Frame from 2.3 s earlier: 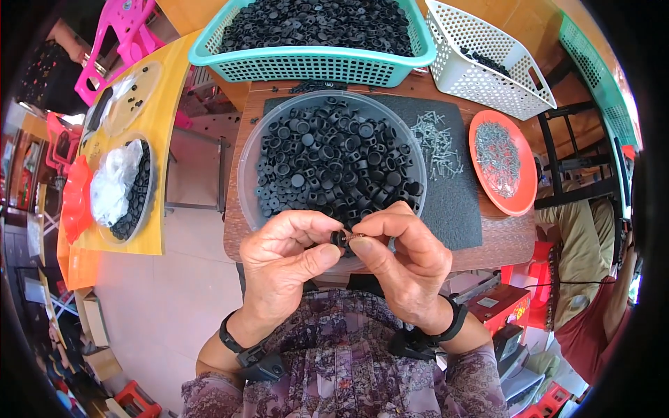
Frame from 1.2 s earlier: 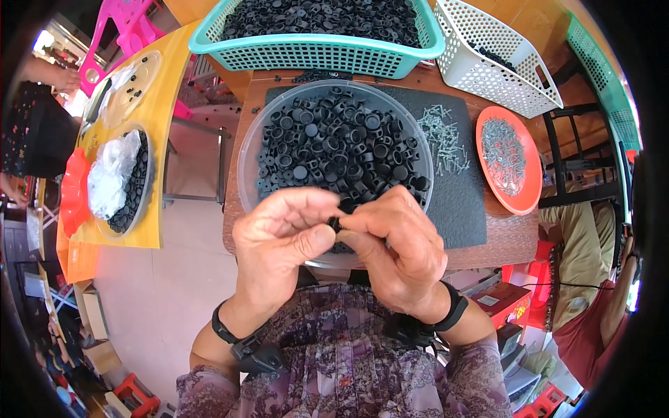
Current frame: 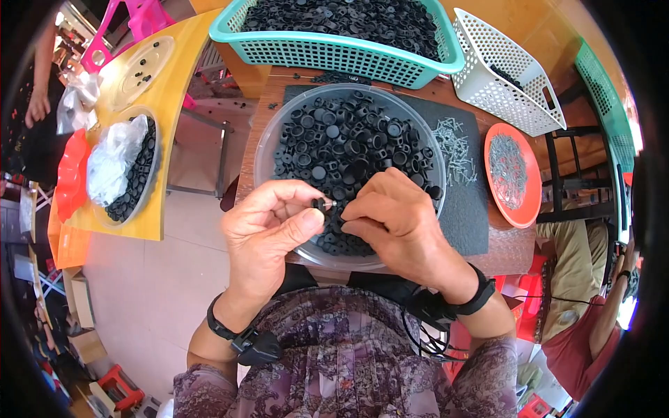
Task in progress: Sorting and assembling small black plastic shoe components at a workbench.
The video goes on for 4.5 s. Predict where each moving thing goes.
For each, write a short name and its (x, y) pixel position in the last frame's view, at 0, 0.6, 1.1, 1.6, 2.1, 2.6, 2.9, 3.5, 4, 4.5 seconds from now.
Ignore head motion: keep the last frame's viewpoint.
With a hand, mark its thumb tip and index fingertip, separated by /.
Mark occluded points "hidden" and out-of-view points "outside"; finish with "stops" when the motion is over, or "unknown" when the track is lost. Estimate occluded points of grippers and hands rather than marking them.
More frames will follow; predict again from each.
small black plastic plunger cap: (318, 205) (334, 199) (347, 215) (352, 218) (352, 219) (357, 221) (358, 221) hidden hidden hidden
small metal spring: (328, 203) (344, 196) (358, 214) (363, 213) hidden hidden hidden hidden hidden hidden
black plastic cord-lock housing: hidden (346, 209) (373, 207) (368, 211) (364, 216) (366, 220) (367, 222) (365, 223) (363, 226) (367, 230)
left hand: (322, 214)/(316, 193) (336, 206)/(328, 186) (348, 229)/(340, 202) (356, 231)/(346, 208) (362, 230)/(347, 211) (369, 237)/(355, 209) (367, 241)/(358, 207) (370, 243)/(360, 206) (367, 244)/(358, 207) (371, 245)/(364, 214)
right hand: (362, 225)/(360, 221) (355, 223)/(357, 205) (377, 218)/(374, 190) (378, 218)/(372, 192) (373, 223)/(369, 197) (375, 225)/(370, 204) (377, 226)/(375, 205) (376, 227)/(376, 210) (372, 230)/(370, 214) (376, 229)/(373, 216)

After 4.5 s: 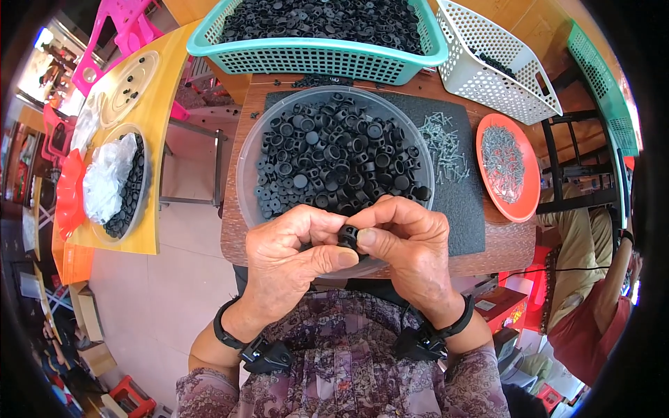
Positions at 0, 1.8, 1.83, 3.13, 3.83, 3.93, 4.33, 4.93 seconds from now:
left hand: (354, 252)/(345, 221) (370, 267)/(344, 242) (371, 266)/(344, 241) (297, 241)/(299, 227) (300, 238)/(297, 233) (301, 238)/(299, 231) (303, 248)/(297, 228) (295, 249)/(285, 217)
right hand: (359, 235)/(354, 223) (364, 252)/(365, 239) (364, 251)/(366, 239) (504, 49)/(508, 38) (481, 185)/(485, 175) (470, 194)/(473, 183) (441, 190)/(440, 179) (441, 194)/(450, 187)

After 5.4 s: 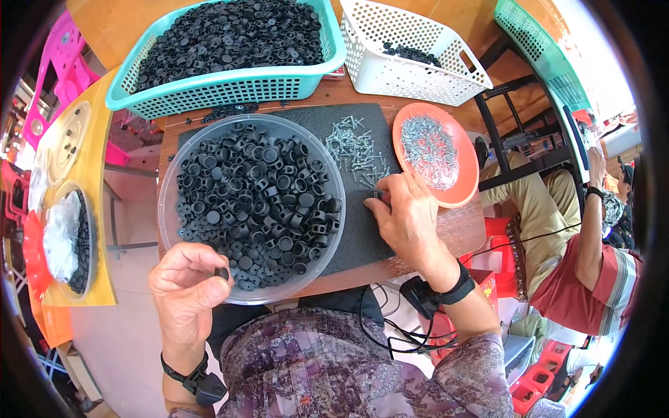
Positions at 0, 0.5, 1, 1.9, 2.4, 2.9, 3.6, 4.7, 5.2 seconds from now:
small black plastic plunger cap: (222, 274) (254, 279) (250, 276) (253, 274) (262, 270) (267, 272) (265, 280) (194, 264) (201, 267)
small metal spring: hidden hidden (289, 265) hidden hidden (277, 276) hidden (202, 260) (210, 262)
small metal spring: hidden hidden (291, 268) (362, 203) stops
left hand: (227, 286)/(212, 261) (261, 295)/(248, 266) (250, 287)/(243, 258) (255, 284)/(248, 263) (250, 274)/(257, 253) (254, 278)/(259, 256) (265, 286)/(262, 268) (184, 270)/(187, 252) (192, 274)/(197, 255)
right hand: (375, 204)/(385, 198) (393, 202)/(395, 199) (307, 266)/(304, 255) (378, 203)/(376, 181) (368, 219)/(373, 204) (288, 278)/(288, 273) (291, 288)/(275, 276) (247, 244)/(238, 235) (247, 265)/(234, 240)

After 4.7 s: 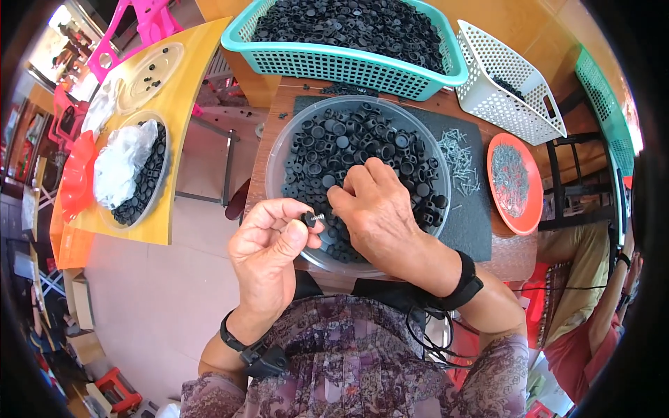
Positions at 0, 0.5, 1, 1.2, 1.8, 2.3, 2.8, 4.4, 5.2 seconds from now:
small black plastic plunger cap: (308, 219) (321, 223) (335, 226) (332, 226) (341, 232) (337, 227) (346, 229) (357, 235) hidden
small metal spring: (319, 217) (332, 221) (345, 224) (342, 224) (352, 230) (347, 225) (356, 228) hidden hidden
black plastic cord-lock housing: hidden (354, 217) (357, 224) (349, 216) (356, 227) (355, 230) (365, 226) (365, 234) (368, 241)
left hand: (299, 222)/(301, 207) (313, 228)/(315, 211) (324, 232)/(328, 215) (322, 228)/(327, 213) (333, 234)/(336, 218) (327, 230)/(335, 218) (336, 231)/(340, 217) (361, 244)/(351, 227) (369, 257)/(361, 218)
right hand: (350, 217)/(347, 205) (359, 234)/(363, 206) (353, 242)/(366, 214) (357, 240)/(360, 212) (368, 230)/(361, 215) (362, 242)/(351, 218) (374, 236)/(369, 209) (376, 235)/(365, 216) (380, 240)/(374, 229)

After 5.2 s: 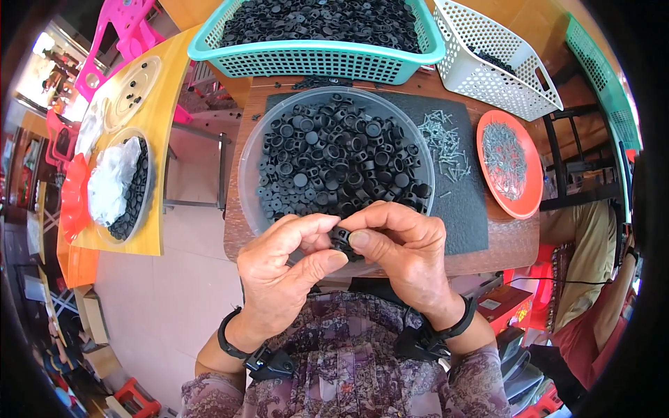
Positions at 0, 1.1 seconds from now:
black plastic cord-lock housing: (342, 240) (345, 257)
left hand: (344, 256)/(332, 217) (360, 275)/(340, 245)
right hand: (355, 238)/(347, 227) (359, 255)/(354, 248)

